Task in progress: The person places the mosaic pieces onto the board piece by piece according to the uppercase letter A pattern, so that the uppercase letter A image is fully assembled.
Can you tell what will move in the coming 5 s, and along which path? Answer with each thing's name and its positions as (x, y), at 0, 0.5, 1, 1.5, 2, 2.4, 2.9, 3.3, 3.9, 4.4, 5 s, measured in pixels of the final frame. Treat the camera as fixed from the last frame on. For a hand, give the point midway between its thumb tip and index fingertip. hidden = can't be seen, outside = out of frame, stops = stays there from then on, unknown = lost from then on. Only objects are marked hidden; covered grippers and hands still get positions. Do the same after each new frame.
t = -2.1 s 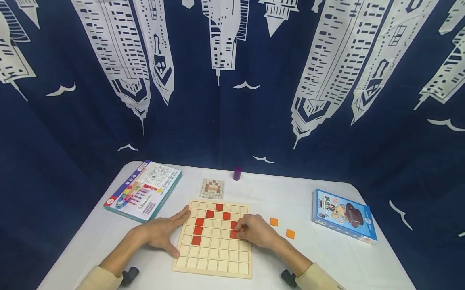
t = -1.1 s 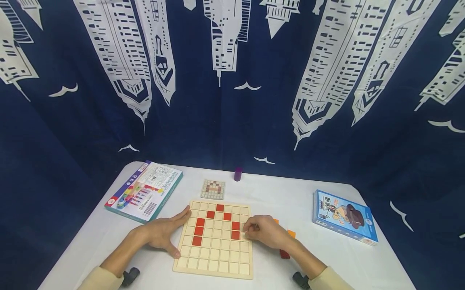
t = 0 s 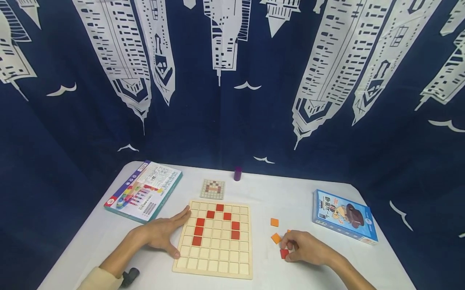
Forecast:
red square tile: (284, 253) (285, 253) (283, 254) (267, 250) (240, 244) (236, 244) stops
right hand: (288, 254) (290, 254) (288, 253) (271, 248) (247, 243) (242, 243) (240, 243) (240, 243) (240, 243) (248, 238) (279, 221)

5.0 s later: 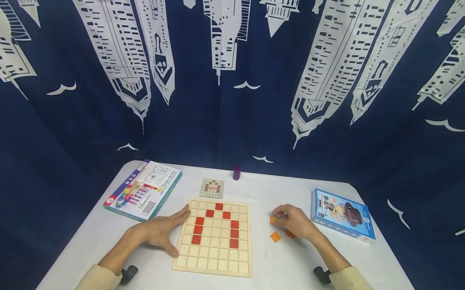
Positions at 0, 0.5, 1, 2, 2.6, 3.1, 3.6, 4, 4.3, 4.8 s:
orange square tile: (273, 221) (274, 221) (273, 220) (269, 219) (232, 223) (209, 230) stops
right hand: (278, 220) (279, 223) (278, 223) (273, 219) (238, 222) (216, 228) (213, 230) (213, 230) (213, 230) (229, 224)

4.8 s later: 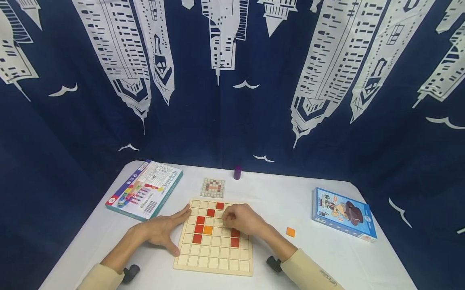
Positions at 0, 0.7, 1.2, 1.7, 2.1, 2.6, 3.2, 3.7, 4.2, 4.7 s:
orange square tile: (275, 236) (275, 235) (274, 235) (273, 235) (269, 235) (242, 230) (219, 228) (217, 230) stops
right hand: (229, 223) (280, 234) (280, 236) (278, 237) (273, 234) (249, 228) (225, 226) (222, 229) stops

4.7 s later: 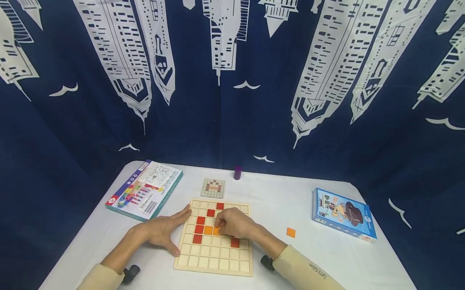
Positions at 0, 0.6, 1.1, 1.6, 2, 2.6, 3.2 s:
orange square tile: (291, 233) (291, 233) (291, 233) (290, 231) (288, 231) (276, 231) (240, 226)
right hand: (223, 231) (255, 221) (290, 227) (292, 231) (291, 232) (281, 228) (245, 223)

